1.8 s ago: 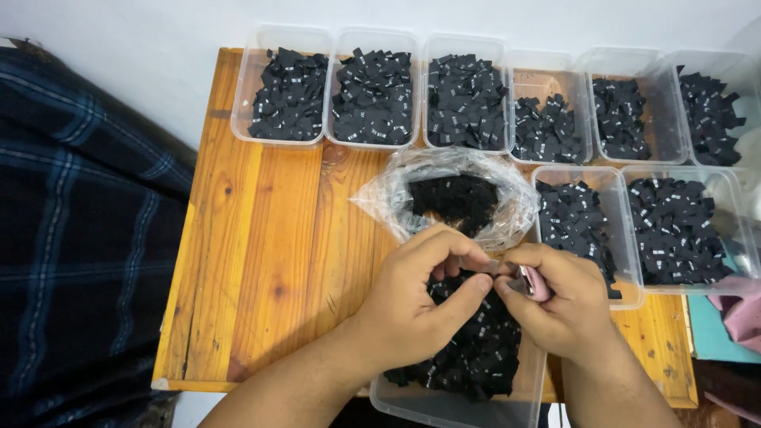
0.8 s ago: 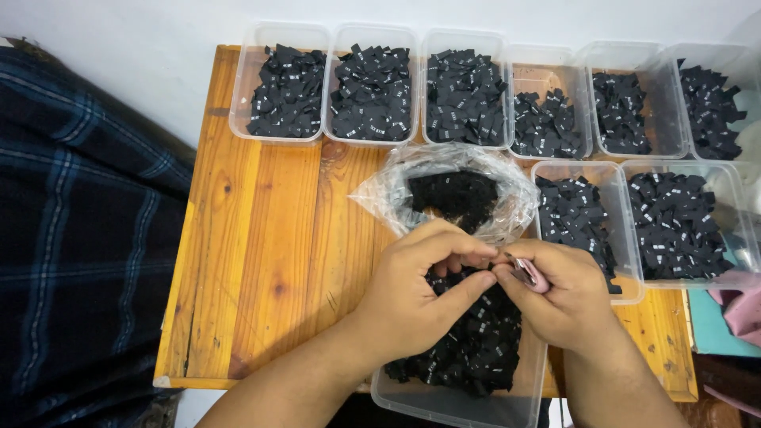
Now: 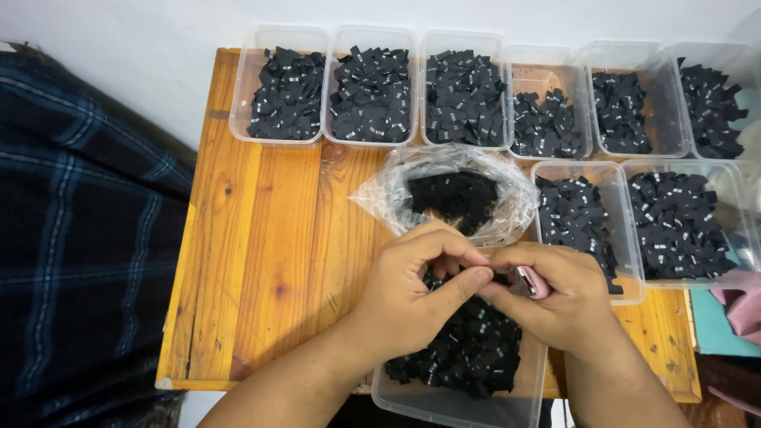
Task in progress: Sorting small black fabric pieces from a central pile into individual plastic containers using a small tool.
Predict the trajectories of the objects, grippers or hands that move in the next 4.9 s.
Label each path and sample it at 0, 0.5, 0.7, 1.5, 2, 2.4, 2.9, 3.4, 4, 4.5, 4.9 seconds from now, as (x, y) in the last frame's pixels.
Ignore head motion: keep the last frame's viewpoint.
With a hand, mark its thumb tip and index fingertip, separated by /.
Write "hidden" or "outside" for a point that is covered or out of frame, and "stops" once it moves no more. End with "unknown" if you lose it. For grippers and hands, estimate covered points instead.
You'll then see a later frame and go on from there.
right hand: (476, 287)/(487, 266) (490, 275)/(497, 272) (486, 278)/(497, 270) (485, 280)/(496, 281) stops

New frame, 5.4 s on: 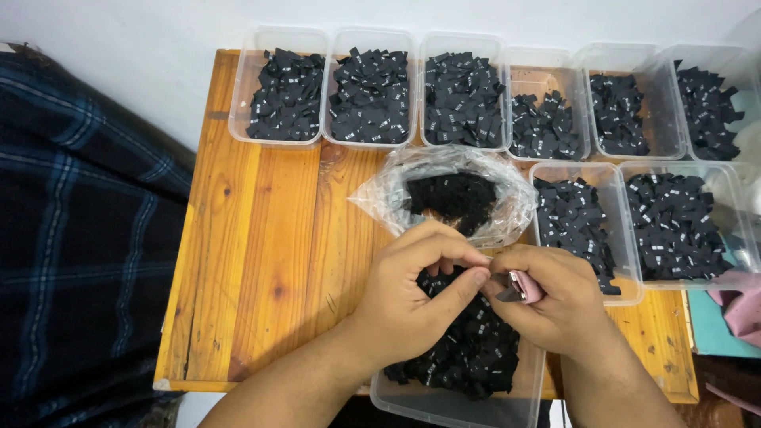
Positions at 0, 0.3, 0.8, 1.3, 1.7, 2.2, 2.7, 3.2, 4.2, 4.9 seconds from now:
left hand: (483, 270)/(488, 264) (491, 278)/(493, 270) (486, 275)/(489, 269) (488, 281)/(492, 273) stops

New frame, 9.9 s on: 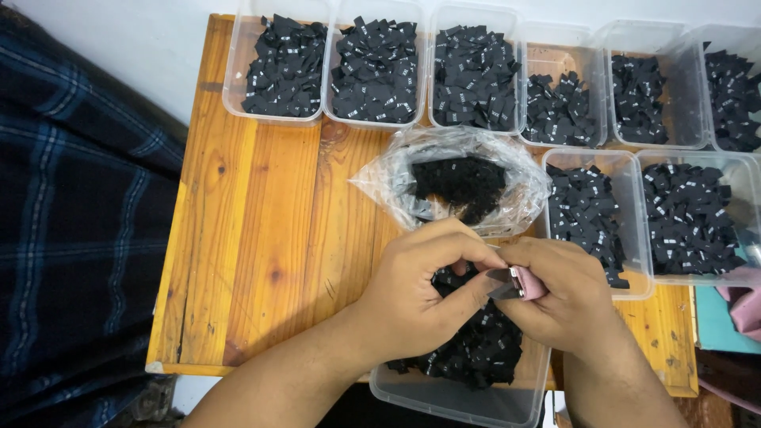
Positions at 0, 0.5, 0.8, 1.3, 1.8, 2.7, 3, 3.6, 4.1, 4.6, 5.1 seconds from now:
pink thread snips: (520, 282) (520, 282) (519, 282) (518, 281) (517, 280) (515, 281) (521, 265) (523, 282) (534, 290) (553, 287) (560, 286)
left hand: (504, 276)/(506, 269) (504, 275)/(508, 269) (503, 277)/(506, 267) (503, 275)/(505, 269) (503, 275)/(506, 266) (498, 275)/(504, 269) (506, 259)/(509, 255) (493, 263)/(502, 264) (498, 269)/(502, 268) (488, 276)/(505, 261) (505, 278)/(504, 268)
right hand: (488, 277)/(491, 263) (485, 279)/(489, 264) (488, 277)/(490, 262) (485, 277)/(488, 263) (485, 279)/(489, 264) (486, 278)/(483, 265) (490, 263)/(492, 252) (488, 279)/(495, 270) (492, 278)/(501, 273) (498, 276)/(508, 270) (501, 276)/(508, 265)

